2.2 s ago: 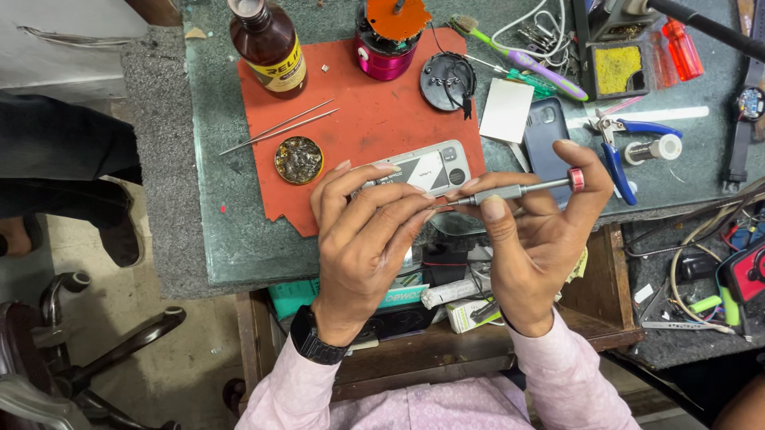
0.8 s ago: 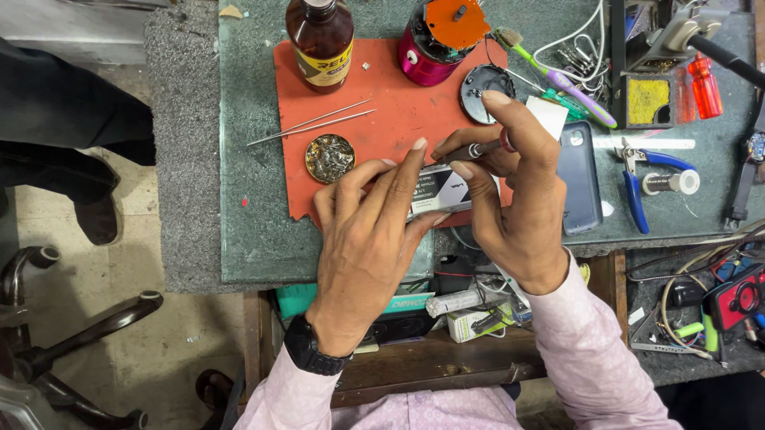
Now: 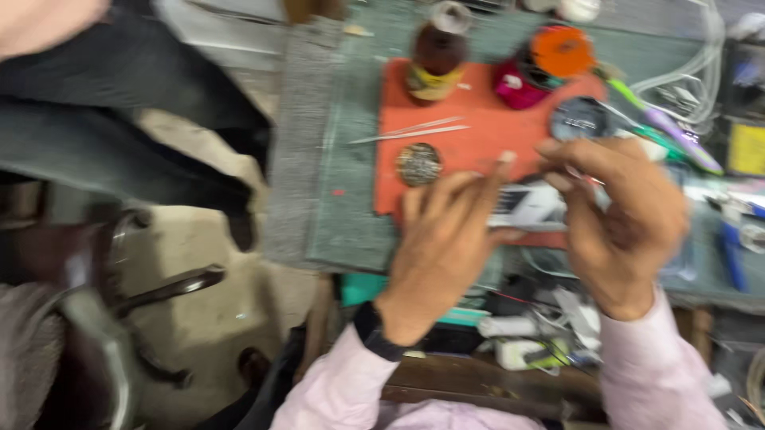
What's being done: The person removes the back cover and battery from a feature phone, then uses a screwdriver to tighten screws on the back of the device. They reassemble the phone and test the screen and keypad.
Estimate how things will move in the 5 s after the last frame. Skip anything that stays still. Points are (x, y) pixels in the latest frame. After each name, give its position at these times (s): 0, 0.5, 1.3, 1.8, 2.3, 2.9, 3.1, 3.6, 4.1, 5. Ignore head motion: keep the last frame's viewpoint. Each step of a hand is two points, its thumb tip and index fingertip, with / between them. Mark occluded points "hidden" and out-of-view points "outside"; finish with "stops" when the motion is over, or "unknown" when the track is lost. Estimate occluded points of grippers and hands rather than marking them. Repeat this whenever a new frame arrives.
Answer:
silver feature phone with open back: (534, 207) (527, 209) (498, 199) (510, 201) (508, 200) (517, 200) (518, 198) (519, 198) (523, 197) (510, 202)
grey precision screwdriver with red cap: (569, 173) (544, 159) (509, 167) (514, 165) (560, 175) (621, 189) (757, 253) (725, 273) (741, 237) (563, 231)
left hand: (516, 236)/(503, 157) (493, 226)/(491, 156) (499, 224)/(477, 177) (500, 223)/(480, 185) (500, 222)/(481, 179) (503, 223)/(484, 198) (503, 226)/(482, 195) (507, 228)/(491, 184) (510, 232)/(502, 179) (496, 237)/(495, 175)
right hand: (564, 178)/(556, 146) (540, 152)/(535, 133) (517, 186)/(507, 150) (525, 180)/(513, 136) (517, 185)/(510, 134) (585, 187)/(673, 148) (708, 242)/outside (687, 266)/outside (714, 238)/outside (540, 235)/(617, 204)

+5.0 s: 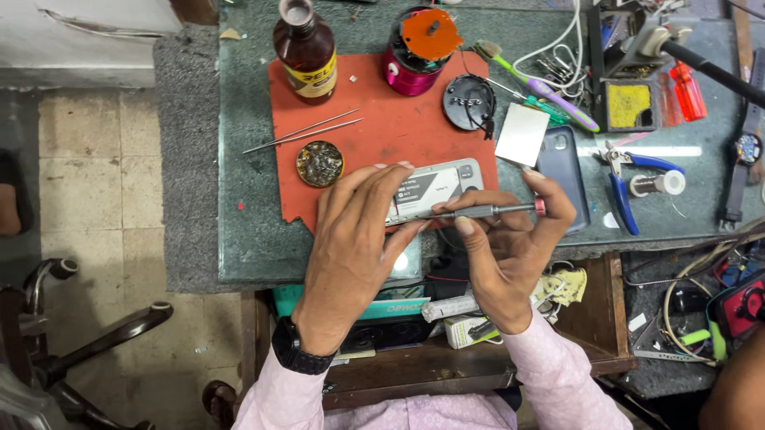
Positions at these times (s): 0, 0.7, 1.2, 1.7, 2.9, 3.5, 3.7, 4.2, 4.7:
silver feature phone with open back: (426, 191) (426, 189) (423, 190) (422, 191) (428, 193) (424, 191) (424, 190) (434, 187) (445, 189)
grey precision screwdriver with red cap: (480, 211) (478, 209) (444, 215) (432, 207) (427, 216) (423, 217) (421, 218) (418, 219) (425, 216)
left hand: (421, 227)/(404, 167) (421, 223)/(404, 164) (418, 226)/(405, 164) (419, 225)/(402, 163) (420, 224)/(404, 163) (419, 224)/(402, 163) (415, 224)/(401, 164) (400, 222)/(408, 160) (414, 221)/(418, 159)
right hand: (462, 218)/(523, 177) (459, 215)/(518, 177) (441, 219)/(452, 183) (429, 214)/(426, 175) (435, 222)/(425, 199) (456, 212)/(427, 195) (459, 231)/(420, 217) (424, 239)/(400, 229) (438, 232)/(403, 217)

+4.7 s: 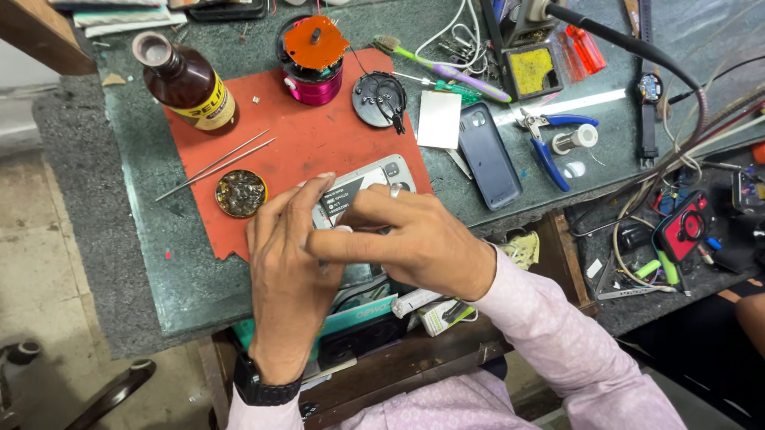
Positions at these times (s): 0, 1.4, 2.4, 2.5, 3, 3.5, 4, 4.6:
grey precision screwdriver with red cap: (341, 233) (495, 158) (470, 164) (468, 165) (451, 166) (441, 163) (433, 162) (428, 170)
left hand: (341, 236)/(324, 177) (420, 224)/(411, 145) (425, 224)/(409, 115) (426, 224)/(410, 114) (425, 223)/(403, 115) stops
right hand: (362, 243)/(313, 241) (473, 161)/(532, 121) (450, 169)/(506, 130) (447, 170)/(501, 130) (442, 174)/(467, 126) (430, 175)/(450, 122) (444, 166)/(430, 133) (438, 164)/(422, 138)

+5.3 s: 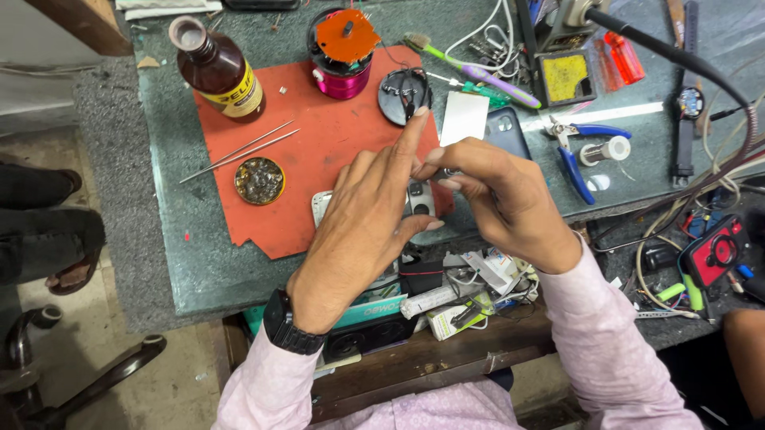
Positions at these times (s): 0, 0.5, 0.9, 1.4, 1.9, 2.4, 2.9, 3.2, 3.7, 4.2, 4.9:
silver feature phone with open back: (373, 207) (375, 209) (374, 208) (377, 206) (397, 194) (408, 186) (382, 194) (377, 192) (377, 192) (379, 197) (374, 197)
grey precision screwdriver with red cap: (440, 173) (435, 178) (438, 174) (446, 161) (587, 197) (591, 198) (434, 222) (423, 223) (405, 235) (372, 235) (343, 232)
left hand: (435, 228)/(417, 112) (433, 228)/(417, 114) (435, 229)/(416, 114) (433, 227)/(429, 118) (406, 221)/(387, 146) (399, 218)/(374, 166) (371, 240)/(357, 214) (366, 235)/(359, 221) (368, 237)/(361, 223) (363, 242)/(330, 184) (355, 243)/(326, 186)
right hand: (445, 181)/(435, 160) (444, 183)/(442, 159) (445, 185)/(439, 165) (444, 170)/(451, 132) (563, 203)/(632, 172) (554, 200)/(635, 175) (418, 226)/(465, 194) (411, 228)/(452, 195) (405, 236)/(412, 210) (377, 235)/(373, 215) (370, 229)/(333, 207)

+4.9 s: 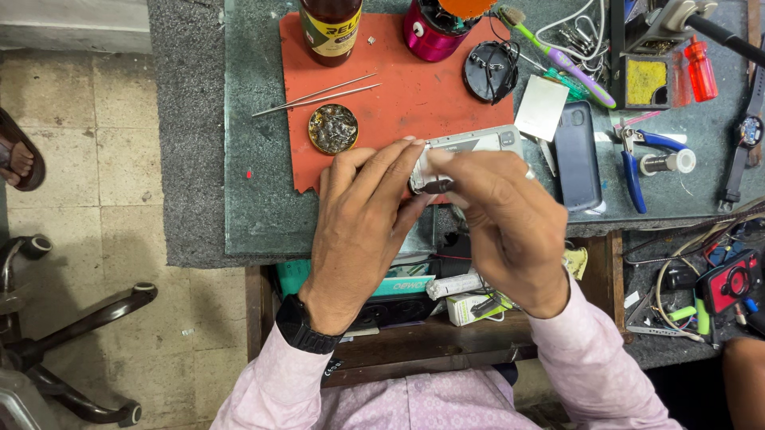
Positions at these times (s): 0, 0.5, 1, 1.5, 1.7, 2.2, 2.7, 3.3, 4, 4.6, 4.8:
silver feature phone with open back: (464, 159) (464, 162) (463, 160) (480, 158) (483, 152) (486, 156) (483, 157) (472, 157) stops
grey precision screwdriver with red cap: (439, 186) (427, 186) (425, 185) (539, 198) (577, 202) (657, 210) (586, 179) (518, 182) (507, 201) (493, 195) (485, 200)
left hand: (425, 205)/(417, 139) (428, 207)/(420, 142) (419, 208)/(419, 141) (422, 202)/(420, 139) (424, 199)/(426, 137) (444, 198)/(429, 133) (447, 205)/(438, 168) (434, 196)/(433, 184) stops
right hand: (459, 190)/(445, 155) (452, 201)/(433, 169) (435, 192)/(430, 163) (436, 192)/(420, 171) (457, 202)/(437, 166) (639, 208)/(711, 199) (575, 182)/(642, 147) (504, 186)/(568, 147) (488, 202)/(558, 168) (480, 201)/(528, 167) (475, 198)/(519, 171)

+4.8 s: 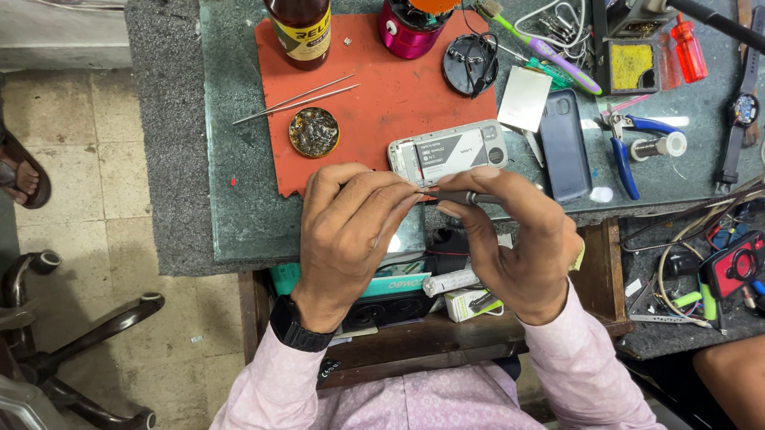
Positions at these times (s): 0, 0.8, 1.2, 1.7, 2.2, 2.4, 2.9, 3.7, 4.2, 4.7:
grey precision screwdriver with red cap: (463, 197) (424, 128) (405, 128) (401, 128) (396, 128) (395, 124) hidden hidden hidden (500, 122)
left hand: (416, 199)/(408, 186) (415, 196)/(361, 108) (410, 197)/(360, 108) (411, 196)/(362, 109) (413, 194)/(363, 110) (410, 194)/(366, 112) (415, 191)/(370, 140) (418, 191)/(368, 125) (414, 191)/(362, 121) (422, 191)/(388, 108)
right hand: (455, 195)/(492, 166) (425, 139)/(435, 81) (405, 137)/(394, 70) (395, 133)/(391, 109) (415, 134)/(363, 98) (399, 131)/(368, 99) (394, 148)/(355, 122) (393, 142)/(368, 111) (403, 147)/(378, 121) (489, 133)/(515, 114)

